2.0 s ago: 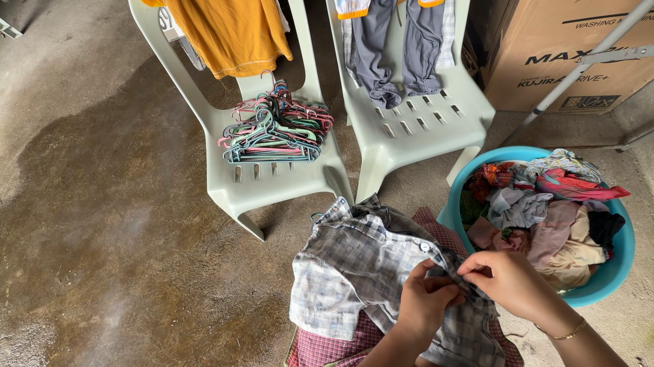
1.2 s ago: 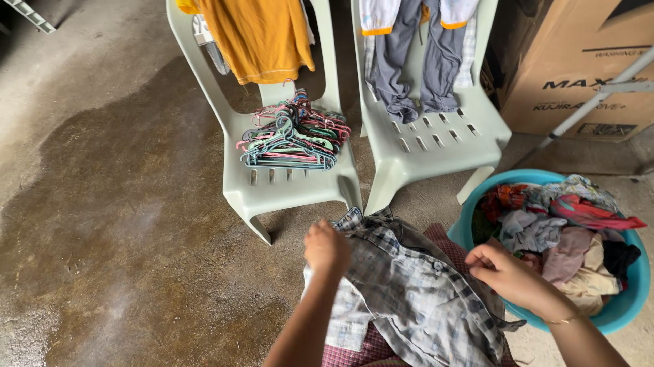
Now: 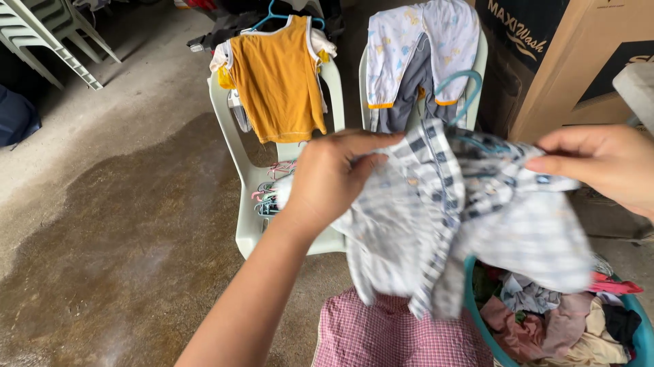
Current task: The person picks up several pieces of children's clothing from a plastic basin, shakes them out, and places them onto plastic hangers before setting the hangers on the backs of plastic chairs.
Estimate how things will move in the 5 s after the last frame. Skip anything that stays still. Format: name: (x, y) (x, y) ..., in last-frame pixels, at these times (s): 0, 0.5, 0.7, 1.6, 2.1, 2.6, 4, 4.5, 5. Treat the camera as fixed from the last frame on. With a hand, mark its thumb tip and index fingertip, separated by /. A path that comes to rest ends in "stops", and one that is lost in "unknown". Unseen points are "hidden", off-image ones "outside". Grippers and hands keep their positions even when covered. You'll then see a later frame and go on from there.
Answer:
gray and white plaid shirt: (450, 214) (374, 150) (361, 163) (368, 154) (313, 115) (294, 105) (291, 89) (285, 102) (291, 104)
teal plastic hanger: (460, 107) (407, 89) (394, 96) (352, 52) outside (272, 27) (265, 13) (266, 21) hidden
left hand: (381, 160)/(396, 136) (334, 124)/(349, 106) (321, 126)/(334, 108) (291, 114)/(286, 103) (230, 56)/(222, 47) (269, 76)/(257, 52) (269, 74)/(269, 35) (267, 89)/(242, 52) (260, 79)/(243, 41)
right hand: (538, 160)/(525, 155) (469, 111)/(472, 96) (427, 117)/(426, 115) (409, 93)/(408, 84) (344, 35)/(353, 33) (326, 59)/(318, 48) (316, 79)/(306, 44) (307, 72)/(306, 36) (302, 72)/(305, 35)

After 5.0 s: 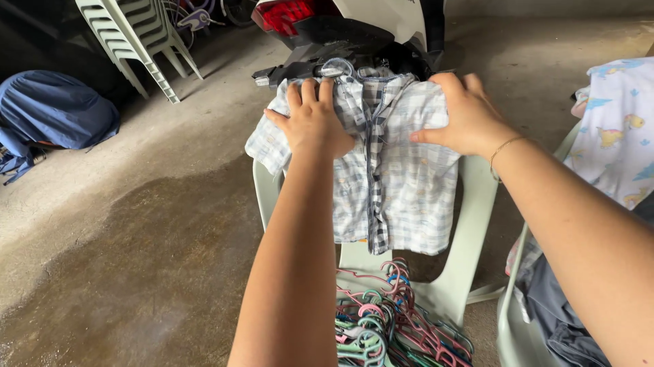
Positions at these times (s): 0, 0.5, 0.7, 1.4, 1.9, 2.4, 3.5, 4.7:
gray and white plaid shirt: (373, 163) (349, 147) stops
left hand: (341, 143)/(325, 78) (327, 241)/(338, 181) (420, 303)/(406, 225) outside outside outside outside outside
right hand: (415, 141)/(435, 78) (527, 306)/(497, 228) outside/(651, 337) outside outside outside outside outside

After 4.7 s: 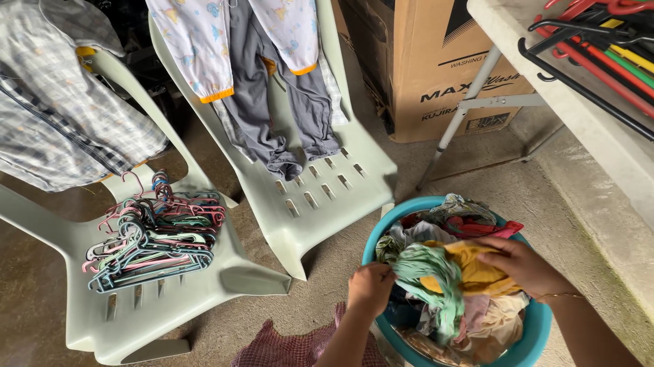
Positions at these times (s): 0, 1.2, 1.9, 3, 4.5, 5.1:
yellow shorts: (478, 267) (451, 239) (277, 229) (138, 261) outside outside
blue-gray plastic hanger: hidden hidden hidden hidden (179, 253) (140, 198)
mint green garment: (431, 280) (408, 283) (408, 283) hidden hidden hidden
left hand: (392, 277)/(392, 271) (371, 216)/(372, 209) (214, 218)/(204, 196) (159, 247)/(142, 200) outside (52, 228)/(47, 204)
right hand: (477, 257)/(469, 248) (521, 199)/(508, 193) (406, 211)/(374, 202) (232, 252)/(208, 196) (198, 242)/(199, 234) (127, 222)/(135, 218)

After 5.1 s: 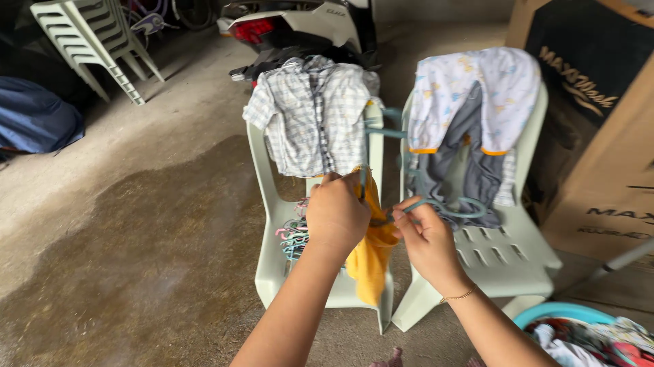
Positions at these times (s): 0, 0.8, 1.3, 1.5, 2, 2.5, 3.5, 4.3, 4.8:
yellow shorts: (370, 250) (541, 254) (513, 192) (496, 170) (478, 68) (484, 86) stops
blue-gray plastic hanger: (409, 204) (512, 184) (498, 146) (491, 135) (479, 22) hidden hidden hidden hidden
left hand: (356, 201)/(355, 187) (450, 192)/(447, 174) (427, 173)/(424, 170) (429, 158)/(430, 152) (433, 69)/(432, 58) (426, 154)/(437, 126) outside/(551, 356) outside outside
right hand: (396, 216)/(395, 215) (562, 211)/(540, 185) (569, 178)/(565, 152) (563, 159)/(554, 158) (542, 53)/(542, 42) (507, 161)/(502, 125) outside outside outside

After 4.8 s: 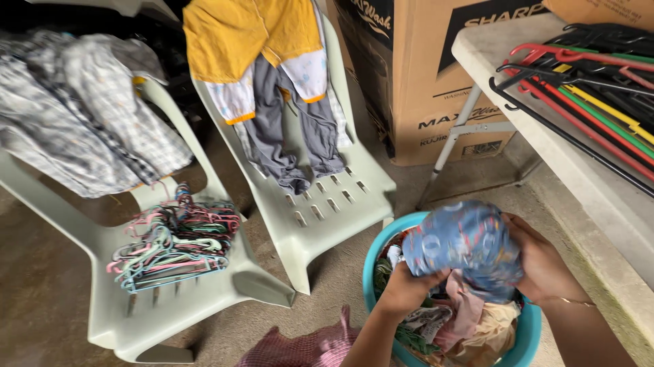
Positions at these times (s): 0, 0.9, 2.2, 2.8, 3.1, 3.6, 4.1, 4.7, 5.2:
blue patterned pants: (465, 247) (406, 280) (407, 230) (352, 286) (286, 263) (272, 291) (294, 282) (291, 268) (265, 288)
left hand: (446, 271)/(439, 253) (380, 271)/(366, 251) (358, 194)/(358, 186) (315, 220)/(316, 209) (242, 233)/(236, 218) (234, 253)/(248, 243) (265, 274)/(273, 255) (249, 258)/(262, 239) (211, 232)/(262, 228)
right hand: (504, 222)/(484, 223) (462, 228)/(442, 206) (450, 177)/(446, 148) (351, 246)/(352, 223) (283, 227)/(277, 210) (293, 253)/(296, 233) (308, 258)/(306, 238) (325, 221)/(308, 216) (306, 228)/(294, 218)

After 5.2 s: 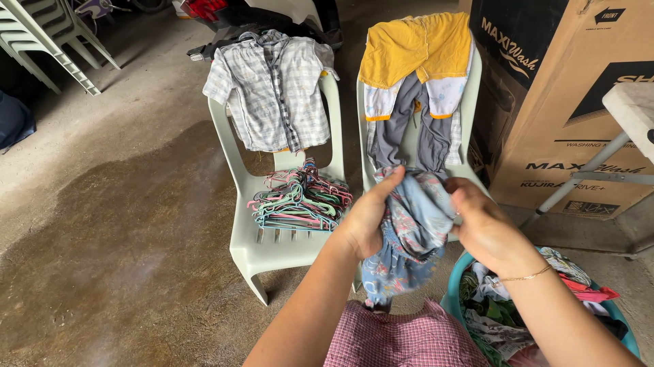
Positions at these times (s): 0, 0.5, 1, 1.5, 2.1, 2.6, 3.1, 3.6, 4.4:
blue patterned pants: (411, 229) (446, 203) (418, 229) (417, 255) (443, 246) (444, 251) (434, 255) (417, 248) (378, 207)
left hand: (402, 173)/(423, 185) (307, 183)/(305, 186) (388, 213)/(389, 184) (414, 216)/(414, 202) (411, 237)/(408, 224) (414, 238)/(405, 230) (406, 246)/(400, 234) (400, 199)/(421, 205) (304, 154)/(293, 172)

